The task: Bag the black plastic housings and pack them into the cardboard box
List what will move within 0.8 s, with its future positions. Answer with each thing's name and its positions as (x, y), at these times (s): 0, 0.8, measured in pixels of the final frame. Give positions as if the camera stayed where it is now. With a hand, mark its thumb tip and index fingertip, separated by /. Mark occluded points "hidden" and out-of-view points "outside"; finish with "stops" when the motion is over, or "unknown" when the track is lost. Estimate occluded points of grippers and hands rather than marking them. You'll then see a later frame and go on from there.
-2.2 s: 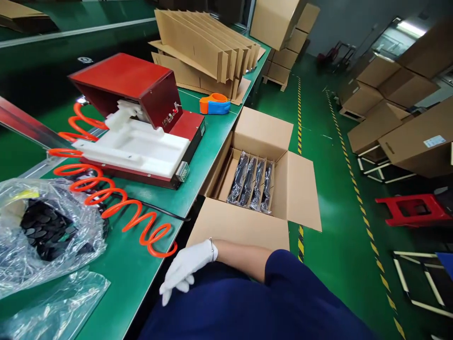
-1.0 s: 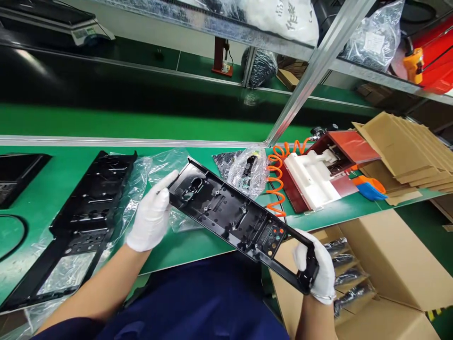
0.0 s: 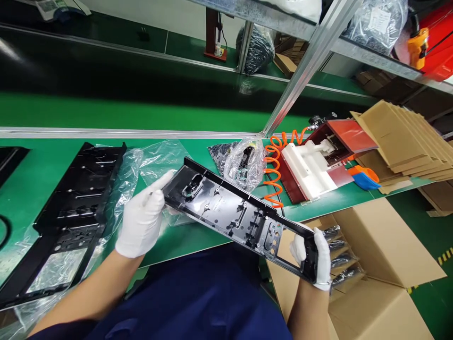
right hand: (313, 227)/(294, 231) (306, 225)/(296, 243)

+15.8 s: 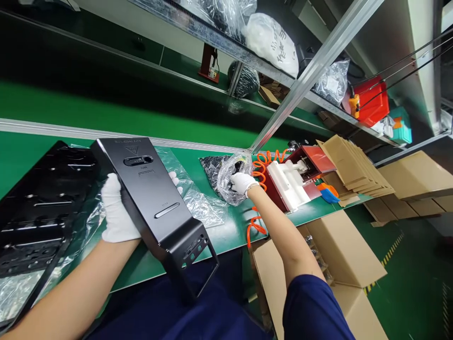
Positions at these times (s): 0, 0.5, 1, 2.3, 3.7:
long black plastic housing: (157, 208) (156, 207) (158, 210) (172, 221) (177, 224)
small black oval insert: hidden hidden hidden (149, 166) (158, 169)
left hand: (112, 170)/(155, 167) (103, 174)/(153, 164) (107, 175)/(157, 167) (131, 181)/(162, 176) (138, 185)/(167, 177)
right hand: (234, 187)/(232, 185) (232, 172)/(237, 173) (229, 172)/(231, 176) (153, 156)/(172, 166) (160, 147)/(152, 157)

